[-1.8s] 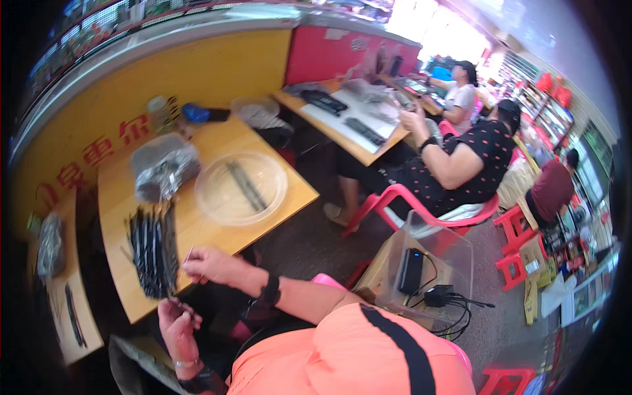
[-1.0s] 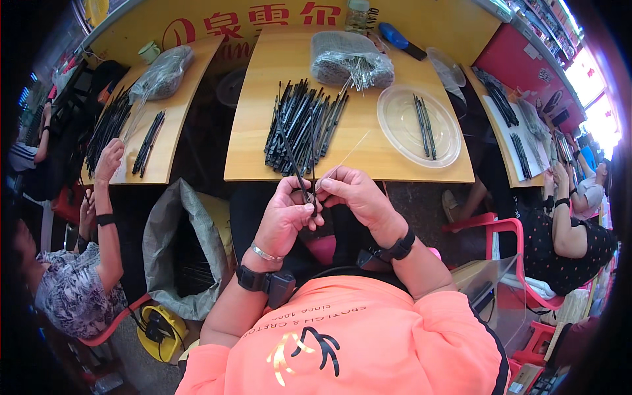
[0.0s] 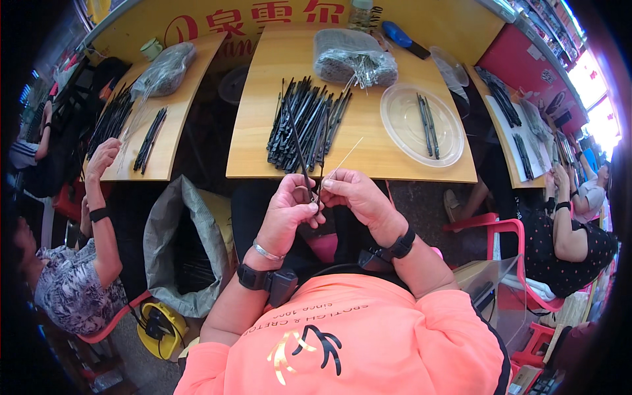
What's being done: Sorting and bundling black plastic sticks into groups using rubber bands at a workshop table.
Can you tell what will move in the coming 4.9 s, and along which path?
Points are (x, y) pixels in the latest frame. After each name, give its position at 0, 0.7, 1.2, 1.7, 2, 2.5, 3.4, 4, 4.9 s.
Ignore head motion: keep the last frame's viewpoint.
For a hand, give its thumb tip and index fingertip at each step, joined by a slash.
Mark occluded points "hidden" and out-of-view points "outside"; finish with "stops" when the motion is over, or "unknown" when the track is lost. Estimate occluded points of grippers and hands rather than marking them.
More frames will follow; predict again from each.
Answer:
black hinged umbrella rib: (311, 178) (326, 186) (323, 188) (319, 188) (319, 189) (322, 184) stops
left hand: (315, 206)/(312, 184) (314, 203)/(312, 198) (313, 197)/(313, 197) (312, 196)/(313, 199) (314, 198)/(315, 199) (317, 199)/(319, 201) (315, 197)/(317, 201) (316, 198)/(318, 203) (310, 199)/(313, 194)

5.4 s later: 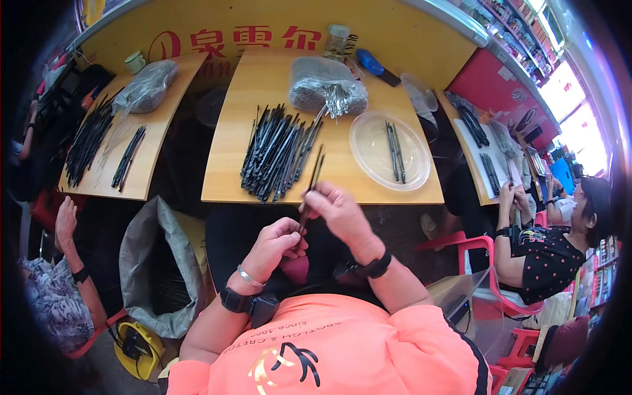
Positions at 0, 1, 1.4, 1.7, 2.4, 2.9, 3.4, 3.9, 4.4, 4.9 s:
black hinged umbrella rib: (310, 193) (395, 153) stops
black hinged umbrella rib: hidden (309, 154) (312, 187) (301, 208) (294, 205) (281, 198) (282, 200) (293, 201) (301, 211) (298, 209)
thin metal wire: hidden hidden hidden hidden (331, 97) (314, 164) (360, 161) (329, 174) (322, 188) (328, 184)
left hand: (296, 234)/(303, 232) (285, 220)/(291, 223) (292, 220)/(297, 215) (295, 228)/(299, 223) (288, 232)/(291, 220) (285, 224)/(284, 210) (289, 228)/(288, 210) (295, 235)/(295, 211) stops
right hand: (313, 192)/(307, 195) (315, 169)/(311, 167) (320, 210)/(317, 205) (312, 222)/(309, 215) (323, 117)/(327, 112) (331, 184)/(328, 177) (363, 178)/(363, 178) (328, 191)/(326, 190) (314, 207)/(313, 205) (312, 212)/(313, 209)

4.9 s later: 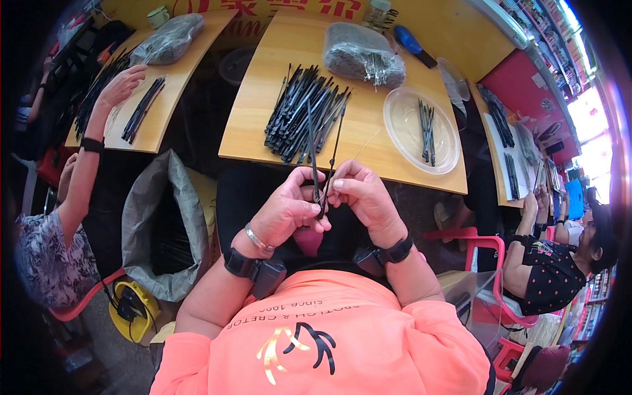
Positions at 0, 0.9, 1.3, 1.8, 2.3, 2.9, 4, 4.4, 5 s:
black hinged umbrella rib: (323, 176) (329, 181) (332, 188) (325, 192) (326, 176) stops
thin metal wire: (357, 153) (353, 159) (343, 165) (354, 164) (340, 175) hidden hidden (343, 171) (341, 168)
left hand: (318, 207)/(321, 178) (320, 209)/(323, 184) (321, 205)/(316, 198) (318, 203)/(311, 196) (316, 192)/(313, 197) (314, 195)/(314, 198) (316, 193)/(319, 200) (320, 196)/(321, 204) (313, 194)/(318, 199)
right hand: (337, 181)/(338, 178) (338, 180)/(338, 179) (336, 185)/(334, 179) (352, 203)/(337, 181) (330, 184)/(324, 185) (329, 183)/(323, 182) (330, 185)/(337, 182) (330, 184)/(335, 179) (332, 177)/(327, 171)

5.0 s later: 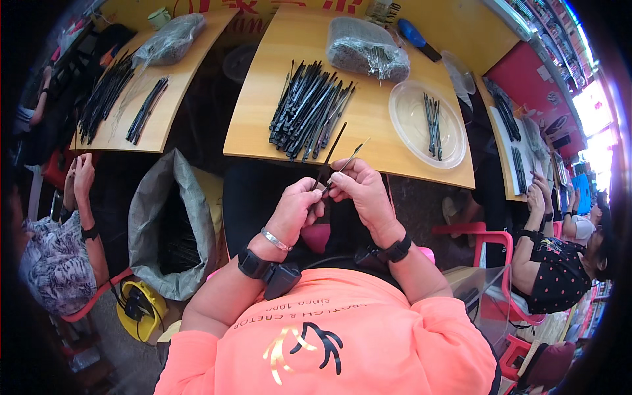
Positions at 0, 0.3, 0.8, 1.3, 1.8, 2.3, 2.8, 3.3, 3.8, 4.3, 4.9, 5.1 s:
black hinged umbrella rib: (329, 173) (342, 170) (457, 122) (442, 129) stops
black hinged umbrella rib: hidden hidden hidden hidden (336, 125) (336, 125) (336, 125) (338, 148) (323, 153) (324, 150) (341, 141) (342, 137)
thin metal wire: hidden hidden hidden hidden hidden hidden hidden hidden hidden (329, 116) (341, 116) (348, 121)
left hand: (319, 192)/(324, 196) (328, 204)/(334, 208) (322, 194)/(329, 201) (321, 191)/(327, 199) (319, 190)/(325, 198) (317, 188)/(323, 194) (318, 184)/(327, 186) (318, 178)/(328, 180) (308, 188)/(315, 183) (310, 189)/(317, 183) (313, 195)/(320, 182) (313, 192)/(315, 180)
right hand: (337, 174)/(333, 168) (342, 173)/(333, 172) (458, 112)/(459, 116) (440, 134)/(446, 122) (350, 126)/(345, 118) (356, 133)/(352, 129) (363, 134)/(358, 130) (342, 158)/(336, 157) (354, 150)/(349, 144) (333, 146)/(327, 134) (332, 130)/(328, 127) (337, 131)/(336, 121)

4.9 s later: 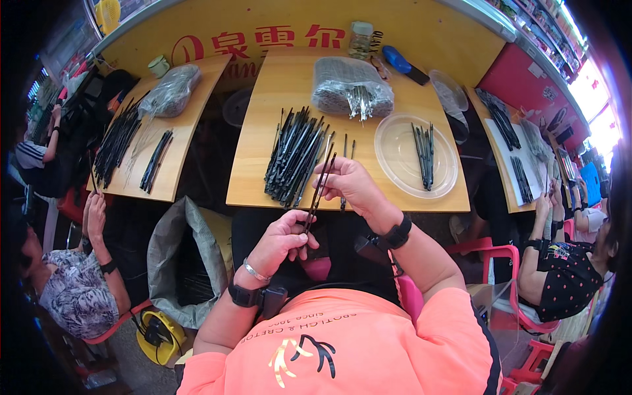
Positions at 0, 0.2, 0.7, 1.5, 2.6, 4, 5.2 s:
black hinged umbrella rib: (319, 193) (318, 190) (298, 211) (294, 209) (285, 203) (281, 209) (287, 213)
thin metal wire: (327, 161) (332, 166) (344, 159) (307, 211) (320, 184) (317, 194) (318, 196)
left hand: (306, 236)/(312, 223) (305, 234)/(307, 223) (299, 238)/(300, 226) (298, 237)/(300, 226) (289, 230)/(292, 210) (290, 234)/(296, 212) (294, 240)/(302, 224)
right hand: (320, 176)/(316, 172) (322, 178)/(322, 167) (337, 167)/(335, 164) (305, 210)/(306, 210) (318, 194)/(318, 190) (315, 204)/(311, 199) (314, 206)/(311, 204)

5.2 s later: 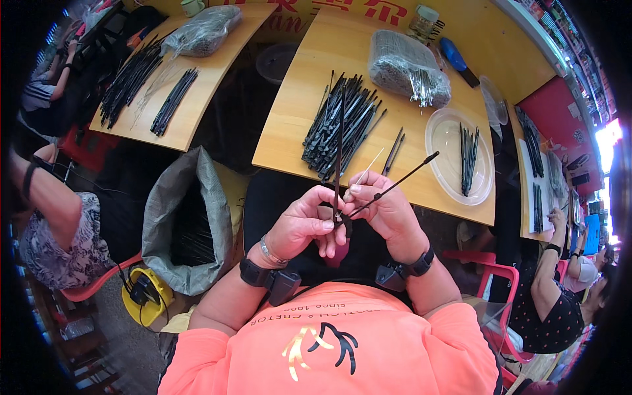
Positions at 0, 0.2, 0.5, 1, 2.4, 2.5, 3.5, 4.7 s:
black hinged umbrella rib: (348, 193) (348, 194) (348, 199) (339, 191) (334, 189) stops
thin metal wire: (362, 175) (364, 175) (361, 173) (364, 176) (352, 184) (352, 184) hidden hidden
left hand: (331, 221)/(342, 204) (330, 220)/(340, 203) (328, 220)/(340, 202) (322, 208)/(332, 192) (323, 199)/(325, 202) stops
right hand: (356, 185)/(352, 182) (358, 184)/(354, 181) (356, 184)/(352, 181) (362, 175)/(360, 172) (343, 191)/(335, 188) (343, 191)/(334, 189) (342, 199)/(336, 195) (339, 194)/(337, 195)

